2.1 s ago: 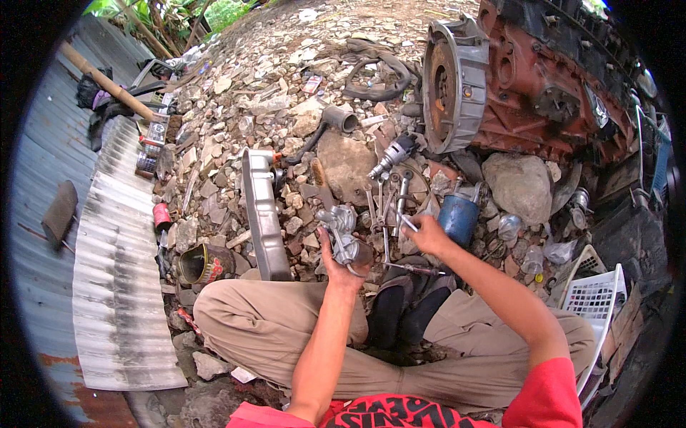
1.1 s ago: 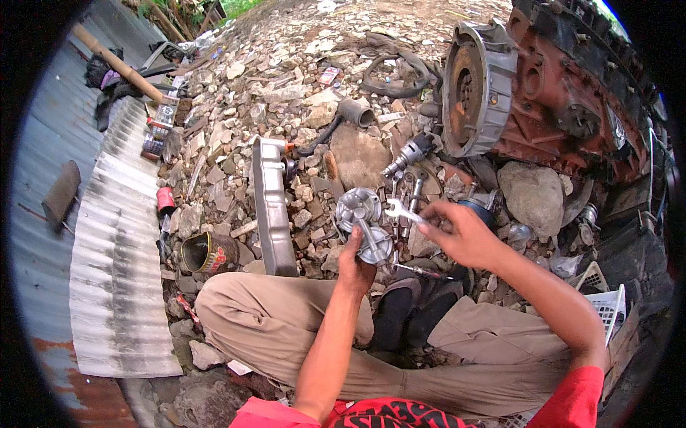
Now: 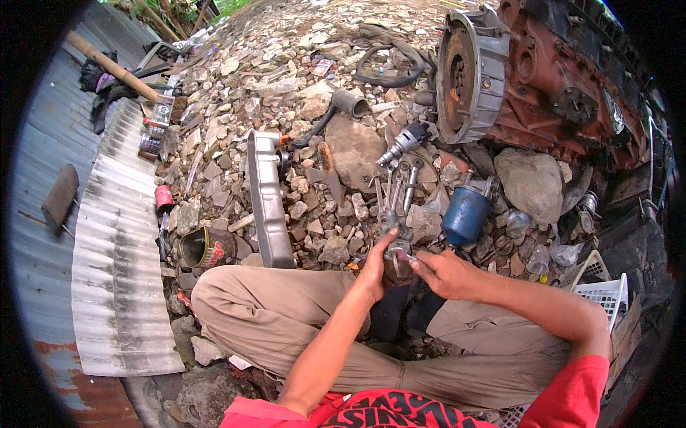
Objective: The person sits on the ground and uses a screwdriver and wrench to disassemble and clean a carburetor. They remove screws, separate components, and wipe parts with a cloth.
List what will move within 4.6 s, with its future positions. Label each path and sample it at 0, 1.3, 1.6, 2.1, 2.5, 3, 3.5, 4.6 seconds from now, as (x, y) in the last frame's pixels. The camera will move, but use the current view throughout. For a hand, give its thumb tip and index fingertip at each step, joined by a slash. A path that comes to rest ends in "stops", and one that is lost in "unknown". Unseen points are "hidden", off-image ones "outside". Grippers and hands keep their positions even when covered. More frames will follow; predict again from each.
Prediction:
silver metal carburetor-like housing with cylindrical bowl: (398, 255) (402, 265) (411, 281) (402, 278) (402, 272) (400, 278) (394, 290) (415, 287)
silver open-end wrench: (416, 262) (444, 231) (427, 248) (449, 232) (429, 267) (426, 274) (429, 285) (431, 260)
left hand: (391, 228)/(407, 247) (418, 291)/(410, 281) (417, 304)/(424, 287) (418, 296)/(418, 291) (417, 286)/(419, 278) (422, 289)/(420, 287) (406, 311)/(405, 310) (424, 308)/(426, 307)
right hand: (416, 266)/(423, 268) (428, 256)/(432, 239) (421, 267)/(427, 248) (452, 251)/(451, 243) (436, 277)/(438, 274) (431, 283)/(429, 285) (440, 289)/(446, 295) (433, 284)/(438, 262)

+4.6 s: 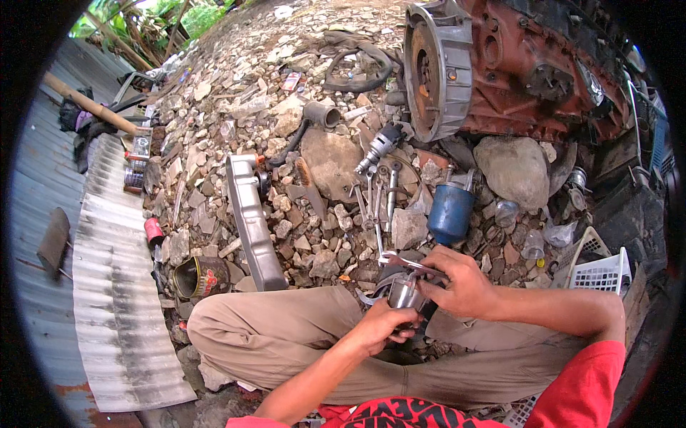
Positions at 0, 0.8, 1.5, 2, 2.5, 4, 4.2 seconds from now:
silver metal carburetor-like housing with cylindrical bowl: (404, 295) (396, 285) (395, 292) (375, 281) (388, 289) (402, 300) (400, 298)
silver open-end wrench: (416, 266) (425, 251) (409, 276) (419, 277) (415, 302) (410, 279) (415, 275)
left hand: (417, 315)/(419, 313) (410, 305)/(405, 305) (411, 311)/(404, 307) (389, 292)/(387, 288) (402, 304)/(398, 304) (411, 319)/(411, 316) (413, 318)/(409, 316)
right hand: (421, 291)/(424, 267) (432, 275)/(431, 262) (418, 287)/(418, 272) (425, 277)/(425, 287) (414, 301)/(415, 306) (419, 294)/(416, 273) (419, 292)/(420, 274)

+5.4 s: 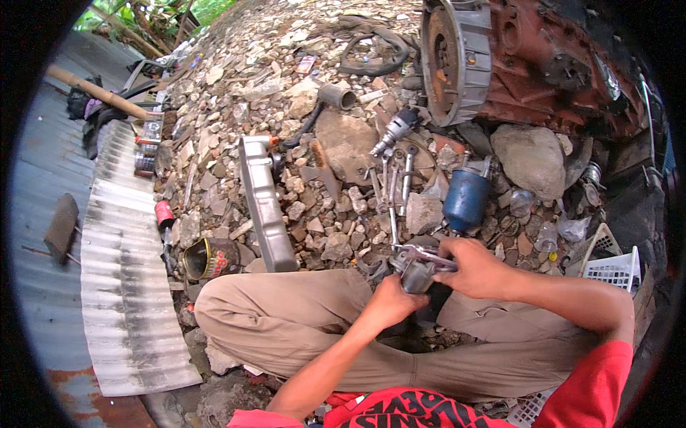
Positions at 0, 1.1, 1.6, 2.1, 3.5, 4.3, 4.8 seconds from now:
silver metal carburetor-like housing with cylindrical bowl: (414, 275) (379, 251) (377, 246) (374, 245) (370, 244) (370, 243) (366, 240)
silver open-end wrench: (431, 257) (406, 243) (409, 242) (410, 238) (415, 232) (401, 229) (409, 233)
left hand: (426, 300)/(415, 285) (398, 280)/(381, 261) (394, 272)/(375, 250) (394, 269)/(374, 248) (393, 266)/(372, 245) (390, 264)/(369, 245) (390, 259)/(369, 244)
right hand: (435, 274)/(442, 262) (407, 253)/(418, 255) (408, 255)/(418, 264) (404, 255)/(414, 263) (398, 248)/(409, 258) (396, 247)/(408, 261) (394, 249)/(403, 259)

